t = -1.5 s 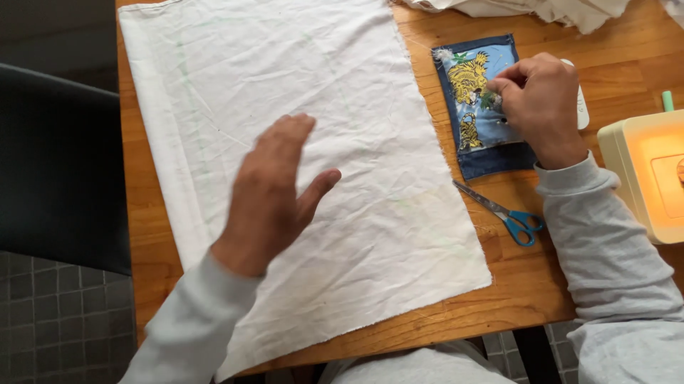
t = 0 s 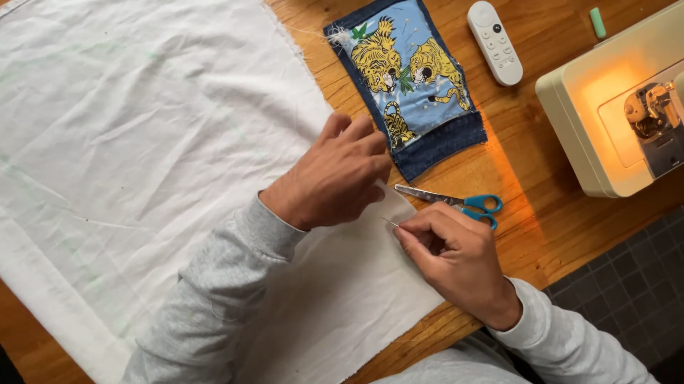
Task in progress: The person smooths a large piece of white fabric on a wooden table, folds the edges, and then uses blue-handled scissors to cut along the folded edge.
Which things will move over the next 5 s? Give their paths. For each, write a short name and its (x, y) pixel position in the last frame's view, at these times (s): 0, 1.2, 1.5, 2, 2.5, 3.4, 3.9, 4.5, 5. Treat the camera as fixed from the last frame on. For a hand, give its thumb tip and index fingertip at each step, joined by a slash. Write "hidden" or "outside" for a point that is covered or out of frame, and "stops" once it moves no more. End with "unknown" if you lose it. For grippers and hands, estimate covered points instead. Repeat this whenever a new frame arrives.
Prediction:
large white fabric: (182, 171) (185, 176) (182, 177) (180, 179) (189, 178) (189, 174) (184, 182) (191, 214) (197, 228)
small sewing pin: (390, 222) (396, 211) (398, 212) (402, 209) (405, 204) (398, 206) (395, 212) stops
left hand: (379, 200)/(379, 180) (392, 198)/(393, 191) (393, 200)/(392, 193) (388, 205)/(392, 193) (383, 204)/(396, 190) (382, 203)/(398, 182) (365, 193)/(376, 162) (238, 127)/(184, 79) (135, 219)/(42, 198)
right hand: (397, 229)/(401, 231) (397, 212)/(405, 215) (400, 213)/(408, 212) (405, 212)/(411, 209) (407, 207)/(407, 206) (399, 209)/(399, 209) (399, 223)/(403, 201) (356, 231)/(353, 198) (308, 270)/(318, 165)

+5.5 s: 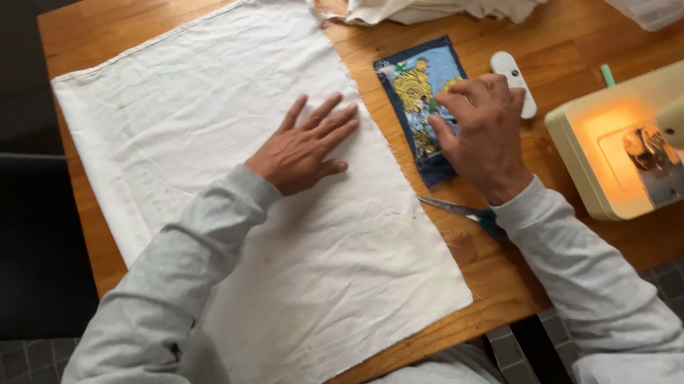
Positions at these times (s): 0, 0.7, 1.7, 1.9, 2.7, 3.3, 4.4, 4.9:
large white fabric: (256, 197) (252, 191) (250, 200) (250, 196) (247, 192) (245, 188) (236, 172) (249, 179)
small sewing pin: hidden (429, 104) (324, 146) (329, 143) (329, 141) (331, 139) (323, 140) (323, 140)
left hand: (346, 163)/(358, 116) (342, 139)/(354, 111) (336, 135)/(344, 112) (336, 139)/(342, 113) (338, 139)/(348, 105) (333, 137)/(350, 111) unknown
right hand: (428, 120)/(435, 104) (439, 106)/(441, 104) (338, 150)/(342, 151) (337, 151)/(342, 151) (341, 146)/(345, 148) (341, 145)/(346, 146) (332, 147)/(342, 138) (340, 139)/(332, 120)

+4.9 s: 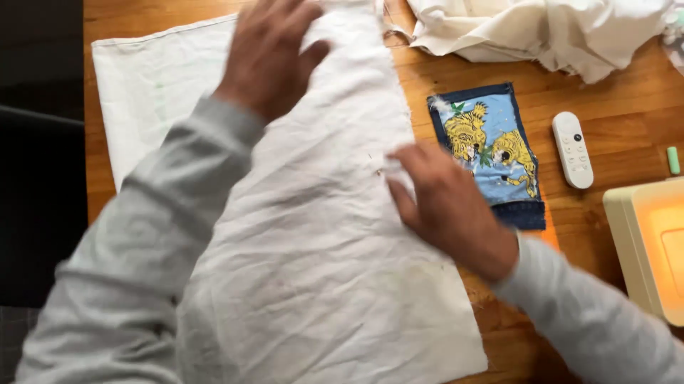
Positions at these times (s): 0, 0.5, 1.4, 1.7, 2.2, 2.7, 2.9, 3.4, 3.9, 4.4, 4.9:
large white fabric: (278, 203) (278, 200) (242, 223) (232, 233) (224, 250) (232, 281) (233, 280) (238, 290) (235, 306) (247, 330) (247, 302)
small sewing pin: hidden hidden hidden hidden hidden hidden hidden hidden hidden (360, 268) (347, 241)
right hand: (385, 180)/(381, 157) (342, 90)/(368, 42) outside/(383, 381) outside (469, 153)/(475, 141) (471, 142)/(481, 142) (472, 141)/(481, 137) outside outside (363, 282)/(366, 281) (350, 251)/(350, 245)

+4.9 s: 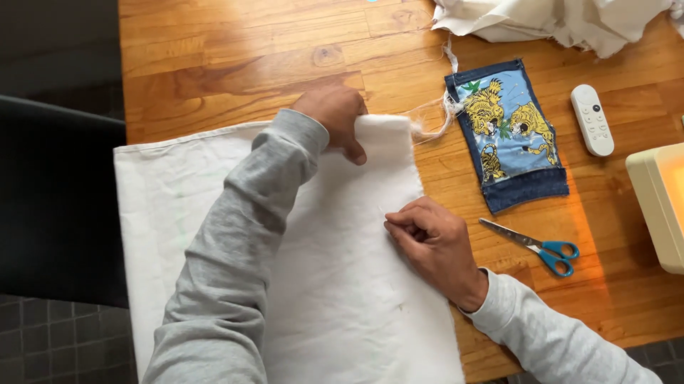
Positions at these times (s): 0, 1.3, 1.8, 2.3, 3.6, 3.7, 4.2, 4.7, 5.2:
large white fabric: (289, 283) (285, 276) (284, 277) (283, 277) (294, 278) (294, 277) (288, 269) (285, 266) (285, 262)
small sewing pin: hidden hidden hidden hidden (526, 110) (492, 115) (312, 139) stops
left hand: (363, 165)/(359, 127) (370, 195)/(366, 179) (373, 189)/(365, 187) (379, 168)/(374, 162) (287, 130)/(271, 129) (288, 129)/(277, 127) (288, 122)/(278, 124) (289, 118)/(280, 122) (293, 116)/(280, 121)
right hand: (388, 224)/(388, 218) (378, 213)/(387, 215) (379, 210)/(388, 214) (374, 203)/(386, 193) (524, 105)/(529, 108) (509, 101)/(517, 100) (308, 140)/(308, 143) (302, 141)/(306, 142) (309, 139)/(314, 142)

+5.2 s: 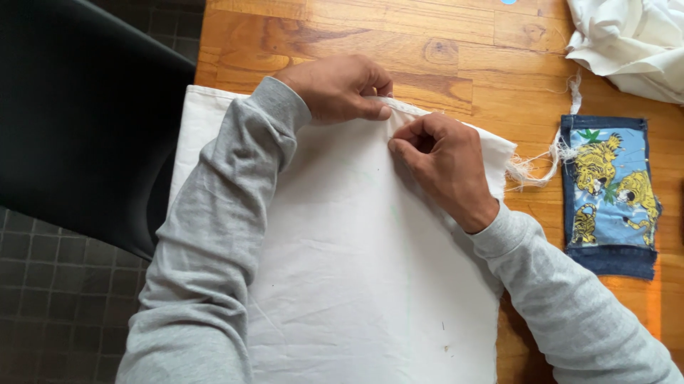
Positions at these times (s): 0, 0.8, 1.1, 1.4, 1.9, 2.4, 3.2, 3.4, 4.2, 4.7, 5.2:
large white fabric: (337, 272) (334, 273) (335, 272) (335, 270) (356, 264) (323, 269) (333, 287) (338, 320) (366, 299) (368, 310) (367, 314)
small sewing pin: hidden hidden hidden hidden hidden hidden hidden hidden (358, 155) (337, 138) (335, 136)
left hand: (385, 112)/(369, 113) (388, 110)/(381, 105) (391, 109)/(382, 106) (391, 108)/(384, 104) (342, 114)/(335, 115) (298, 122)/(287, 104) (231, 96)/(225, 88) (243, 139)/(230, 114) (279, 133)/(274, 120) (315, 136)/(307, 129) (319, 130)/(306, 130)
right hand: (397, 143)/(402, 148) (396, 142)/(401, 145) (397, 144)/(401, 145) (390, 140)/(395, 142) (468, 183)/(476, 166) (610, 168)/(620, 163) (530, 264)/(529, 239) (473, 358)/(469, 341) (360, 181)/(362, 178) (340, 150)/(340, 149) (339, 149)/(338, 152)

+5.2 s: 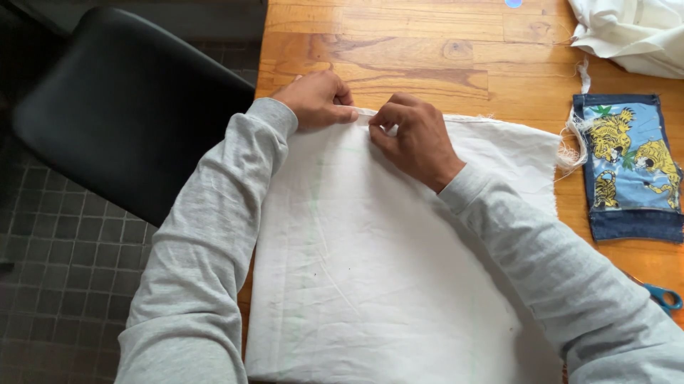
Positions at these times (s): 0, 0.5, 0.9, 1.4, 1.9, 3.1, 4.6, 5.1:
large white fabric: (404, 272) (403, 271) (403, 270) (404, 270) (403, 270) (400, 257) (408, 264) (407, 266)
small sewing pin: (370, 124) (366, 126) (363, 124) (363, 126) (358, 122) (355, 124) (355, 124) hidden
small sewing pin: hidden hidden hidden hidden hidden hidden (652, 127) (285, 124)
left hand: (357, 115)/(346, 117) (358, 112)/(345, 115) (356, 115)/(355, 115) (349, 113)/(363, 101) (348, 110)/(360, 104) (290, 124)/(286, 109) (277, 118)/(274, 115) (274, 115)/(271, 111)
right hand: (375, 126)/(375, 129) (369, 129)/(372, 131) (366, 130)/(368, 125) (365, 132)/(368, 125) (366, 125)/(359, 124) (549, 153)/(549, 132) (644, 128)/(656, 112) (285, 128)/(285, 121)

